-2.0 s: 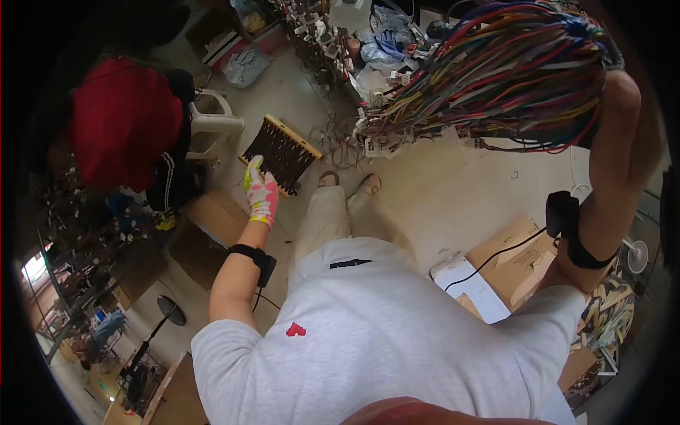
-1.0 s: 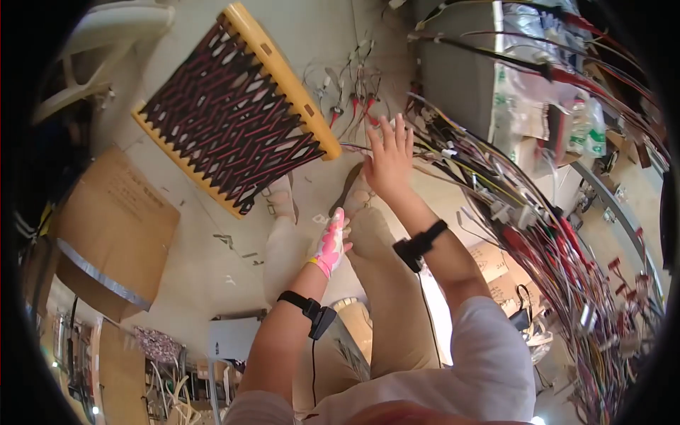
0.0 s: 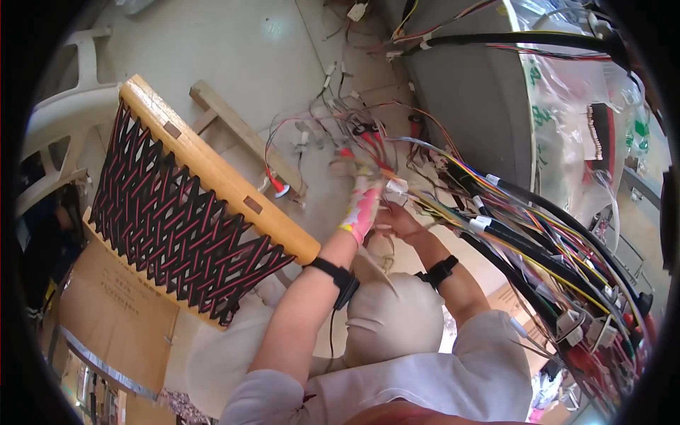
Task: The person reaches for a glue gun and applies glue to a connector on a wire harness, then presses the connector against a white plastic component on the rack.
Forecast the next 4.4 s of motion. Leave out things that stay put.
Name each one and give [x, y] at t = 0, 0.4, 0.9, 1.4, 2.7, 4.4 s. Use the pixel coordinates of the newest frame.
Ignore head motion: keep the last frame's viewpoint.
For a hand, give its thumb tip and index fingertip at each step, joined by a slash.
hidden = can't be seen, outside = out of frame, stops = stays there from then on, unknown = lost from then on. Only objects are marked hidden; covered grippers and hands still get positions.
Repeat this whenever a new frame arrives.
bundle of multicolored wire harnesses: [526, 255] [533, 233] [522, 217] [528, 223] [530, 235] [534, 223]
left hand: [375, 188]/[370, 184] [363, 208]/[354, 202] [312, 218]/[314, 210] [342, 208]/[333, 192] [419, 123]/[411, 115] [400, 171]/[399, 162]
right hand: [379, 211]/[377, 204] [400, 237]/[405, 238] [324, 168]/[294, 146] [377, 155]/[384, 153] [399, 209]/[400, 198] [423, 187]/[428, 178]

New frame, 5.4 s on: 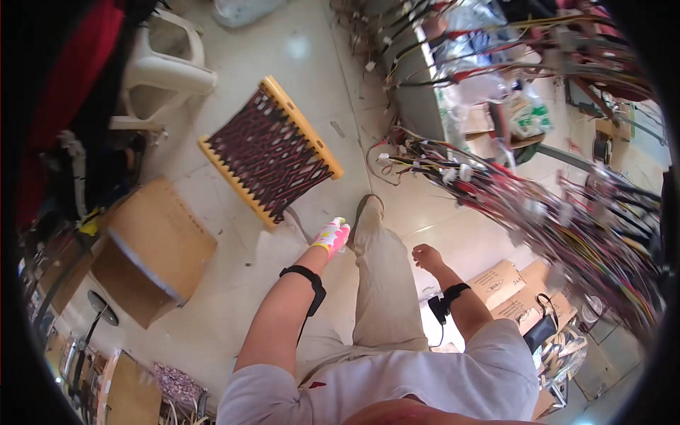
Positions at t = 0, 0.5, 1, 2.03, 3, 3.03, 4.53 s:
left hand: [344, 225]/[338, 220] [143, 234]/[145, 227] [174, 304]/[174, 295] [586, 107]/[498, 31] unknown
right hand: [411, 252]/[412, 251] [440, 320]/[439, 306] [485, 289]/[485, 277] [444, 283]/[442, 285] [406, 146]/[411, 146] [404, 150]/[408, 150] [383, 113]/[390, 115]

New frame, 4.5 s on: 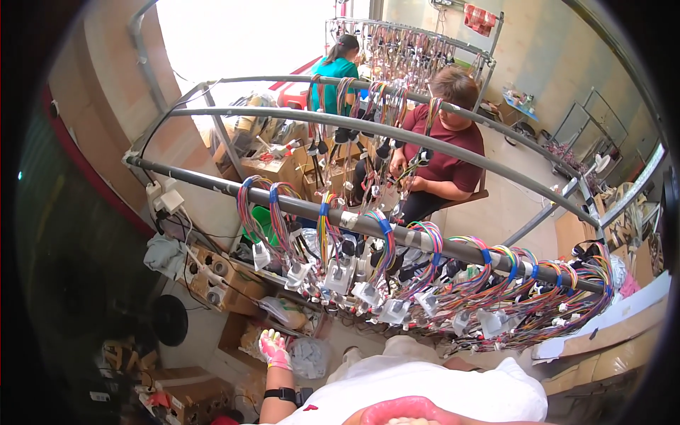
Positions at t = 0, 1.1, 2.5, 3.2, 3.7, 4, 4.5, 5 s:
left hand: [263, 332]/[266, 329] [273, 336]/[276, 332] [276, 333]/[281, 329] [280, 341]/[284, 335] [271, 348]/[271, 341] [262, 334]/[266, 331] [222, 293]/[228, 297] [217, 276]/[224, 282]
right hand: [444, 374]/[445, 370] [445, 369]/[444, 371] [447, 365]/[447, 369] [445, 370]/[447, 371] [453, 368]/[451, 370] [484, 370]/[483, 367] [488, 351]/[487, 348] [466, 389]/[467, 385]

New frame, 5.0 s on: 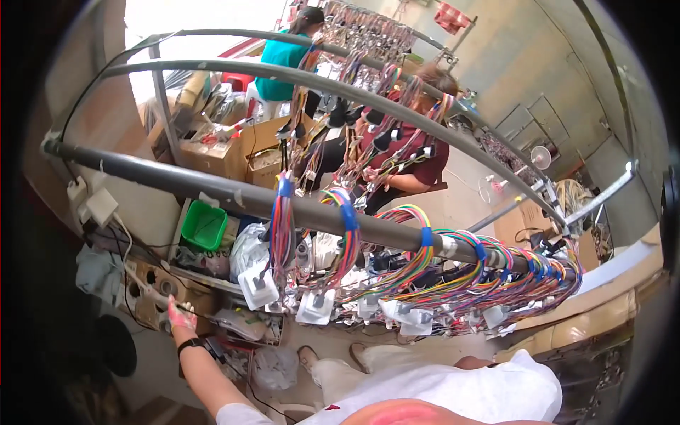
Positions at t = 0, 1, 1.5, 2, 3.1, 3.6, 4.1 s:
white hot glue gun: [160, 301] [224, 358] [238, 365] [220, 357] [242, 349] [265, 364] [279, 374]
white power cord: hidden [173, 317] [173, 317] [173, 317] [170, 396] hidden outside
left hand: [168, 295]/[178, 302] [265, 343]/[256, 333] [263, 352]/[263, 342] [268, 357]/[266, 349] outside unknown
right hand: [457, 375]/[456, 371] [441, 344]/[439, 344] [431, 361]/[419, 355] [261, 363]/[244, 329] [269, 350]/[271, 343] [292, 363]/[286, 356] [304, 373]/[298, 363]

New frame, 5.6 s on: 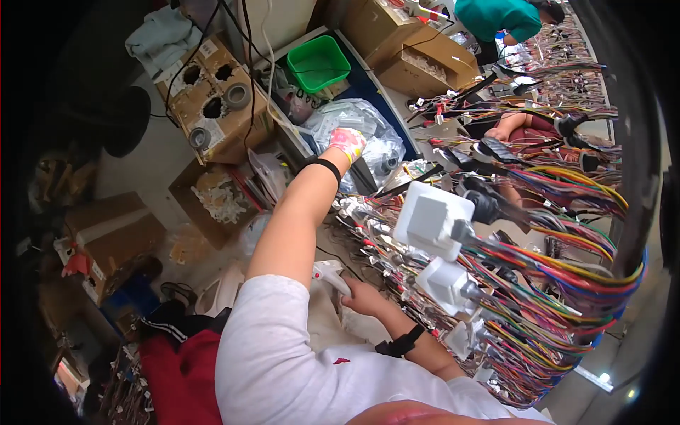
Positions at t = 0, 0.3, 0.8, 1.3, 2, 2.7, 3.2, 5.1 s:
white hot glue gun: [330, 277] [335, 276] [320, 272] [323, 280] [345, 290] [354, 285] [351, 286] [451, 397]
white power cord: [287, 120] [314, 83] [275, 100] [289, 130] stops
left hand: [355, 144]/[354, 145] [369, 141]/[369, 143] [327, 137]/[338, 131] [308, 146]/[325, 135] [325, 165]/[327, 155] [345, 192]/[350, 187] [354, 168]/[357, 168] [359, 332]/[358, 312]
right hand: [345, 301]/[342, 281] [344, 297]/[344, 275] [338, 301]/[336, 279] [339, 308]/[338, 288] [348, 307]/[352, 297] [353, 299]/[362, 294] [351, 302]/[358, 295] [429, 411]/[438, 403]

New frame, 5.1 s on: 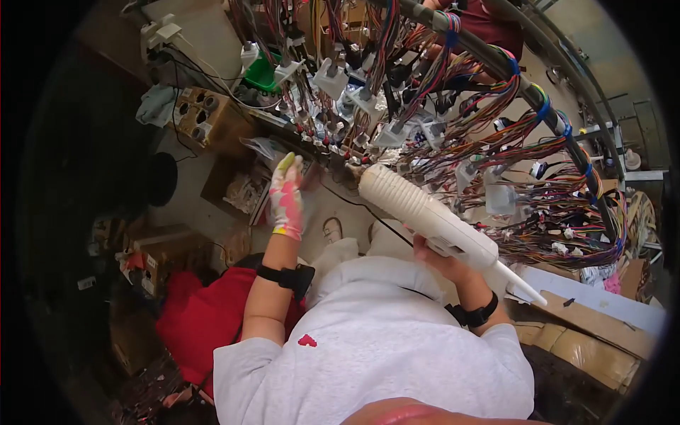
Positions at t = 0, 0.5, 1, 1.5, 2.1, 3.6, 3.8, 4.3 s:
white hot glue gun: [433, 220] [456, 208] [442, 192] [434, 190] [435, 185] [395, 170] [390, 166] [390, 166]
white square harness connector: [363, 101] [349, 100] [350, 148] [355, 104] [354, 112] [320, 114] stops
left hand: [288, 166]/[285, 154] [367, 112]/[353, 106] [338, 151]/[349, 146] [353, 118]/[353, 112] [335, 93]/[326, 88] [321, 135]/[317, 123] [321, 137]/[315, 124] [320, 142]/[312, 128]
right hand: [415, 253]/[415, 231] [442, 244]/[438, 211] [431, 225]/[426, 195] [425, 227]/[421, 194] [430, 220]/[425, 184] [384, 201]/[381, 172] [382, 192]/[372, 172] [387, 190]/[392, 171]

